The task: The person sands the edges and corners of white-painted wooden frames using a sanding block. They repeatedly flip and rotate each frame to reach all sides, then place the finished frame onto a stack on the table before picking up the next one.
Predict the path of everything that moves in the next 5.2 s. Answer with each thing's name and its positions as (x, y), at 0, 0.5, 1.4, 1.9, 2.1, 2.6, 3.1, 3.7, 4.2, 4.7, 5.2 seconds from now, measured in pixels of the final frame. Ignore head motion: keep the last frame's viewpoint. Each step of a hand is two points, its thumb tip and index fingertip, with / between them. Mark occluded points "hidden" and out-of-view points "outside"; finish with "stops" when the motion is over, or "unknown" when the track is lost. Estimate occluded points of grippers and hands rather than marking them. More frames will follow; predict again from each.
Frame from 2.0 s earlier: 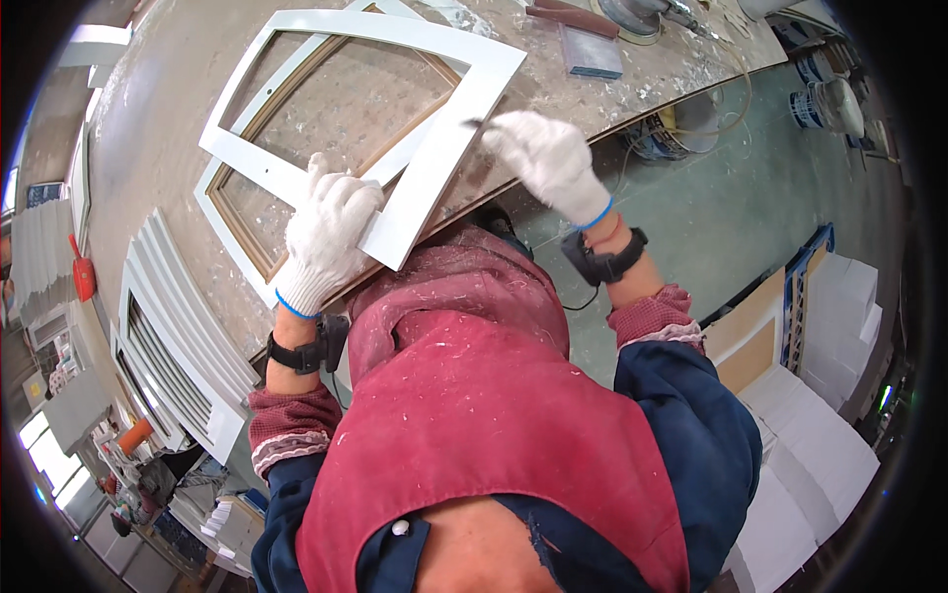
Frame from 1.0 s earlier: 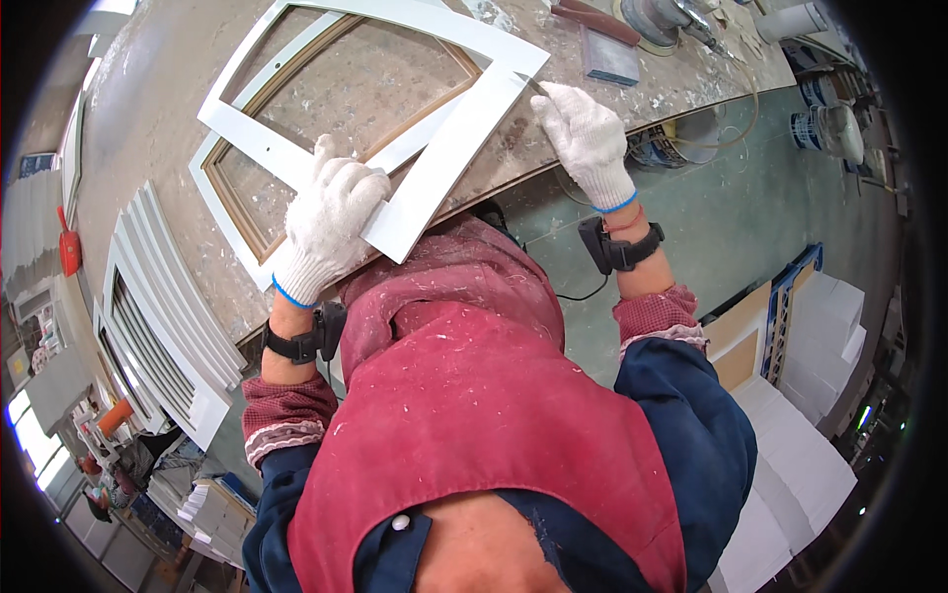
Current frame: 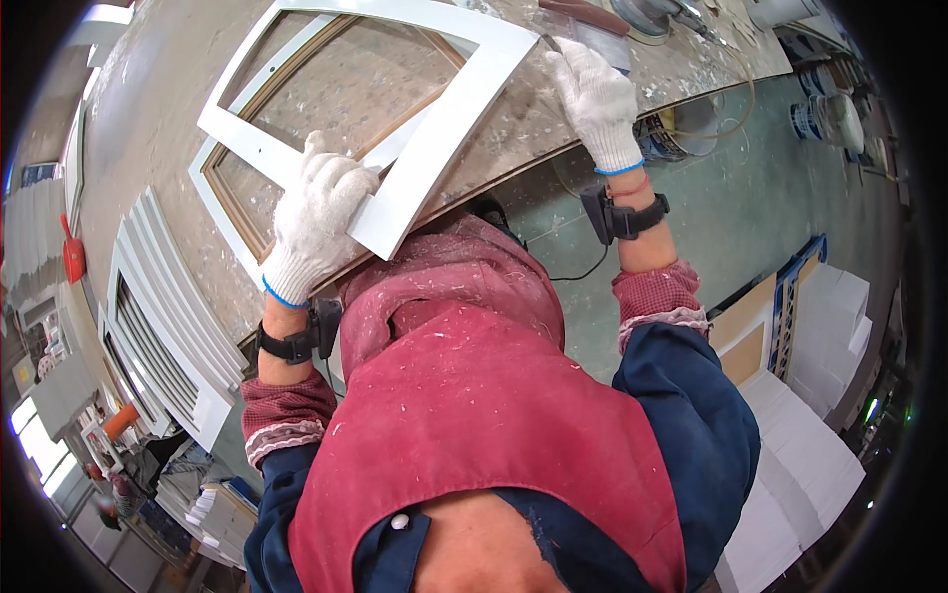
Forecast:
white wooden frame: (366, 98) (362, 101) (353, 109) (350, 104) (359, 99) (395, 95) (350, 107) (281, 126) (188, 219) (172, 220) (163, 230)
thin brown sanding block: (550, 43) (503, 100) (515, 142) (521, 164) (533, 160) (519, 195) (561, 162) (565, 75) outside (91, 187) (115, 222)
left hand: (370, 215)/(372, 184) (374, 215)/(376, 187) (406, 186)/(404, 166) (453, 189)/(448, 173) (355, 153)/(320, 127) (258, 122)/(269, 118) (255, 142)/(278, 122) (287, 243)/(266, 216) (296, 231)/(266, 208) (307, 228)/(255, 216) (281, 250)/(245, 237)
right hand: (547, 58)/(555, 43) (510, 114)/(509, 88) (446, 286)/(439, 264) (494, 188)/(523, 135) (502, 178)/(525, 130) (494, 224)/(515, 173) (543, 180)/(544, 170) (563, 77)/(554, 90) outside (92, 178)/(83, 174) (115, 218)/(114, 209)

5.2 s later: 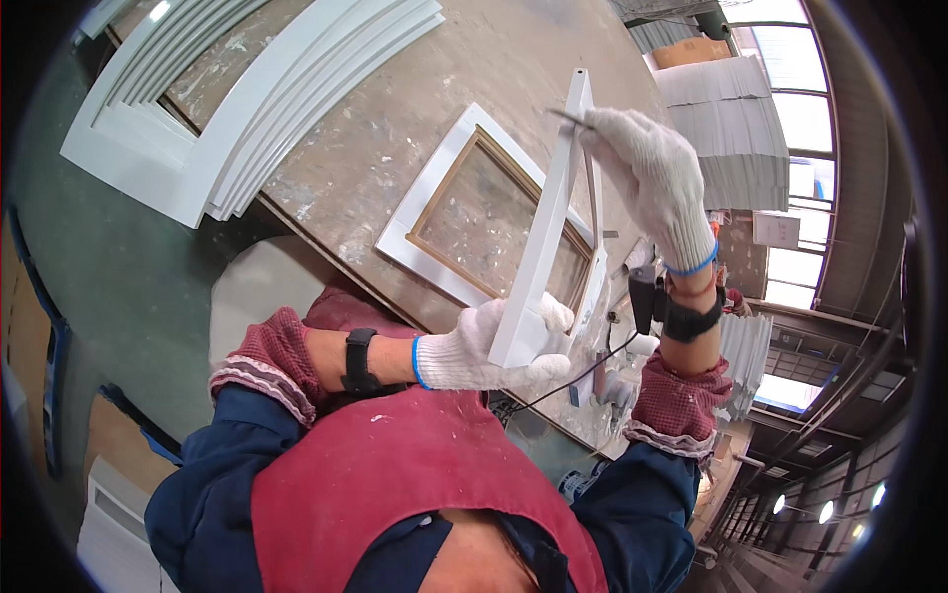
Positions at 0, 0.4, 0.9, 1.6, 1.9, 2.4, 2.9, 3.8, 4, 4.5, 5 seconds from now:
white wooden frame: (563, 222) (569, 222) (624, 238) (539, 225) (507, 136) (226, 37) (258, 33) stops
white wooden frame: (496, 222) (496, 222) (496, 222) (496, 222) (496, 222) (496, 222) (496, 222) (467, 228) (469, 237) (461, 252) (453, 262)
thin brown sanding block: (569, 119) (490, 434) (626, 108) (625, 314) (613, 362) (565, 329) (574, 353) (490, 385) (503, 390) (538, 348) (576, 335)
left hand: (560, 367)/(561, 331) (558, 360)/(564, 327) (608, 364)/(611, 315) (519, 265)/(531, 230) (388, 206)/(394, 147) (215, 101)/(190, 89) (426, 229)/(420, 189) (444, 329)/(482, 312) (448, 348)/(483, 319) (445, 371)/(461, 329) (434, 369)/(466, 339)
right hand: (586, 143)/(585, 129) (560, 397)/(534, 375) (646, 112)/(637, 99) (645, 334)/(636, 309) (623, 383)/(617, 359) (578, 345)/(570, 326) (570, 353)/(576, 350) (491, 398)/(487, 384) (504, 404)/(499, 394) (540, 366)/(533, 354) (566, 345)/(576, 333)

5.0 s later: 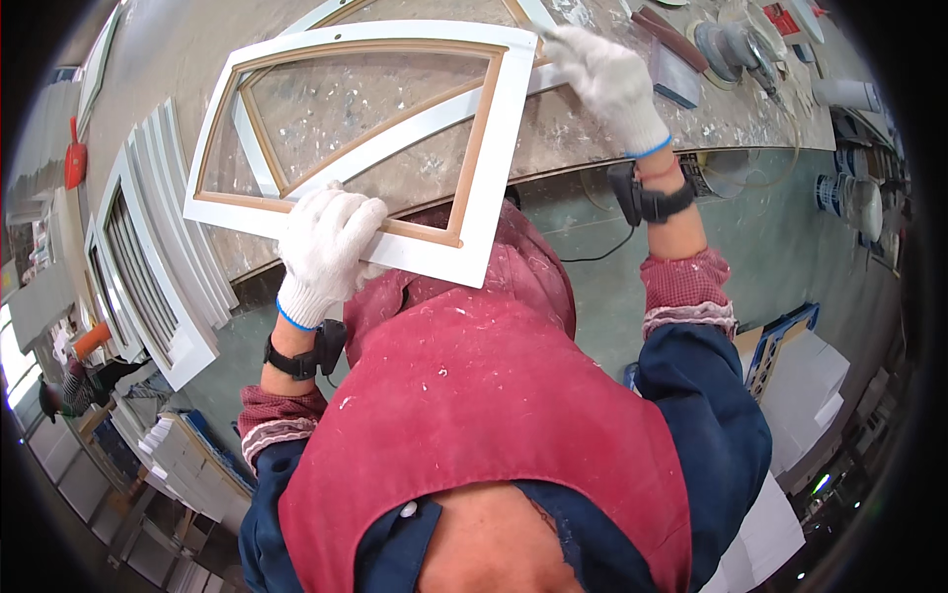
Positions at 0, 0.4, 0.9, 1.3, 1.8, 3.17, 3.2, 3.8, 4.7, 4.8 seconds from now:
white wooden frame: (361, 139) (361, 138) (361, 140) (363, 134) (364, 2) (441, 58) (440, 59) (437, 61) (426, 67) (437, 63)
thin brown sanding block: (548, 33) (496, 282) (507, 146) (526, 185) outside (498, 185) (479, 206) (543, 127) (599, 129) (599, 130)
left hand: (392, 257)/(377, 207) (388, 247)/(391, 208) (389, 242)/(396, 209) (390, 243)/(389, 200) (293, 131)/(216, 77) (440, 165)/(453, 141) (440, 166)/(455, 139) (443, 166)/(452, 145) (454, 162)/(439, 104) (331, 92)/(283, 88)
right hand: (551, 55)/(548, 31) (531, 277)/(525, 272) (528, 162)/(507, 148) (537, 204)/(512, 168) (520, 3)/(521, 3) (513, 209)/(500, 188) (501, 229)/(486, 208) (552, 147)/(552, 124) (577, 135)/(584, 139) (576, 136)/(585, 140)

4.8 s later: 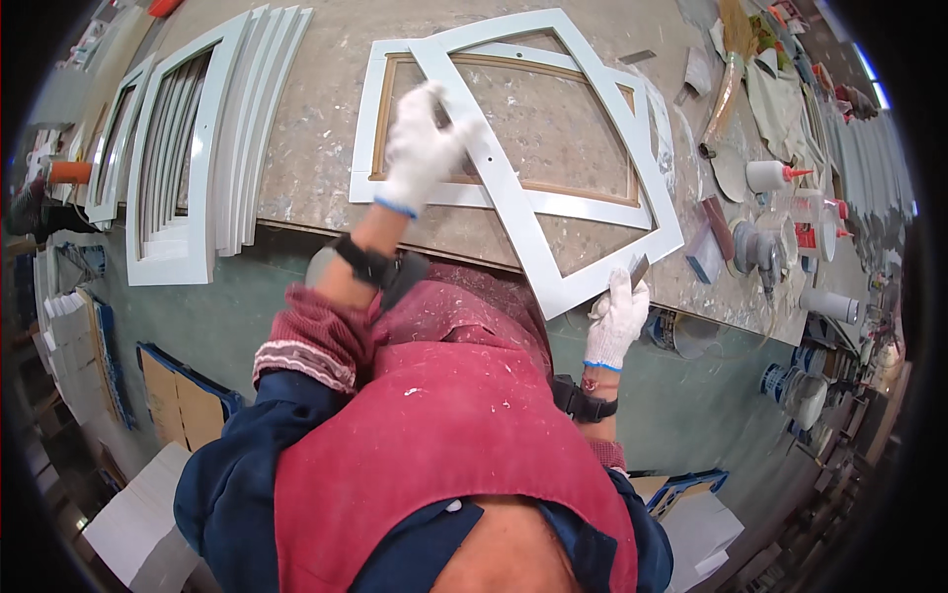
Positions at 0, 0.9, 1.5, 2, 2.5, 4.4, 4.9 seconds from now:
white wooden frame: (548, 151) (473, 119) (449, 122) (504, 121) (469, 99) (176, 143) (176, 143)
thin brown sanding block: (638, 271) (616, 35) outside (404, 31) hidden (637, 181) (673, 267)
left hand: (473, 122)/(433, 86) (513, 253)/(509, 205) (479, 293)/(539, 236) (562, 328)/(562, 238) (508, 209)/(513, 182) (413, 144)/(400, 105) (484, 225)/(500, 178)
right hand: (621, 268)/(623, 274) (628, 55)/(618, 43) outside (419, 20)/outside (469, 282)/(459, 256) (636, 194)/(629, 191) (664, 272)/(658, 272)

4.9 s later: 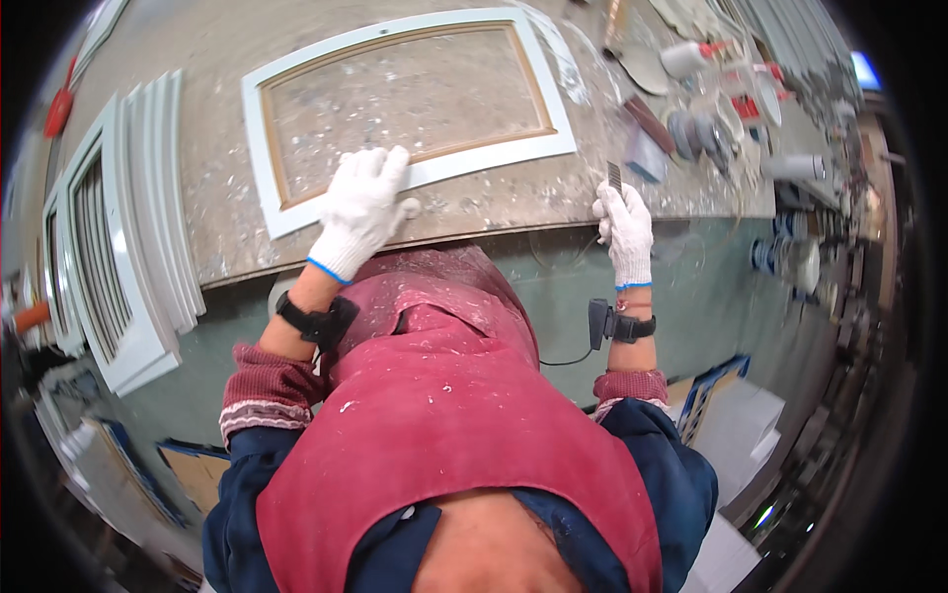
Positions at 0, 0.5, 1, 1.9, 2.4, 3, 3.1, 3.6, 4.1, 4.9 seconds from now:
white wooden frame: (406, 107) (385, 181) (386, 171) (389, 190) (396, 196) (430, 181) (404, 102) (426, 123) (430, 127) (432, 131)
thin brown sanding block: (615, 178) (549, 229) (541, 264) (541, 279) (541, 288) (550, 215) (551, 205) (555, 162) (576, 125) (547, 184)
left hand: (407, 206)/(404, 156) (327, 295)/(343, 245) (363, 281)/(384, 243) (366, 309)/(381, 276) (370, 302)/(388, 274) (314, 237)/(316, 175) (305, 195)/(252, 131) (419, 232)/(438, 195) stops
right hand: (606, 187)/(601, 188) (546, 243)/(538, 237) (549, 274)/(540, 261) (582, 100)/(567, 33) (571, 291)/(565, 284) (534, 190)/(540, 140) (550, 144)/(551, 104) (571, 157)/(556, 155) (575, 141)/(581, 127) (548, 199)/(542, 186)

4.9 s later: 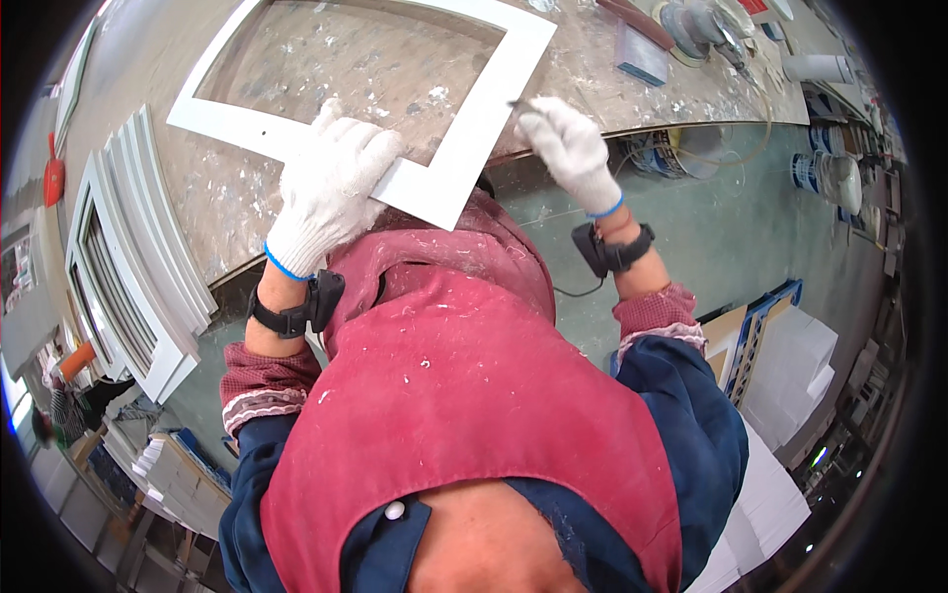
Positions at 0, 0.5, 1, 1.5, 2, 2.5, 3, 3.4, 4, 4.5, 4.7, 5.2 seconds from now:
white wooden frame: (363, 82) (376, 81) (370, 76) (368, 87) (363, 85) (382, 89) (415, 82) (429, 130) (265, 175) (178, 183) (189, 162) (203, 161)
thin brown sanding block: (523, 105) (592, 3) (495, 194) (538, 144) (602, 126) (597, 111) (649, 112) (667, 118) (546, 7) (241, 287) (206, 232) (125, 24)
left hand: (386, 181)/(397, 148) (378, 184)/(385, 151) (395, 171)/(400, 134) (424, 165)/(422, 140) (441, 156)/(436, 144) (241, 152)/(232, 160) (260, 123)/(237, 125) (312, 241)/(310, 240) (268, 259)/(264, 224) (256, 304)/(216, 192) (280, 286)/(232, 195) (297, 294)/(239, 187)
right hand: (526, 121)/(520, 109) (580, 22)/(576, 24) (495, 217)/(482, 189) (543, 170)/(540, 146) (569, 150)/(569, 135) (568, 130)/(573, 103) (625, 135)/(627, 111) (652, 132)/(648, 116) (549, 23)/(544, 14) (248, 281)/(221, 264) (205, 226)/(193, 215) (124, 28)/(135, 4)

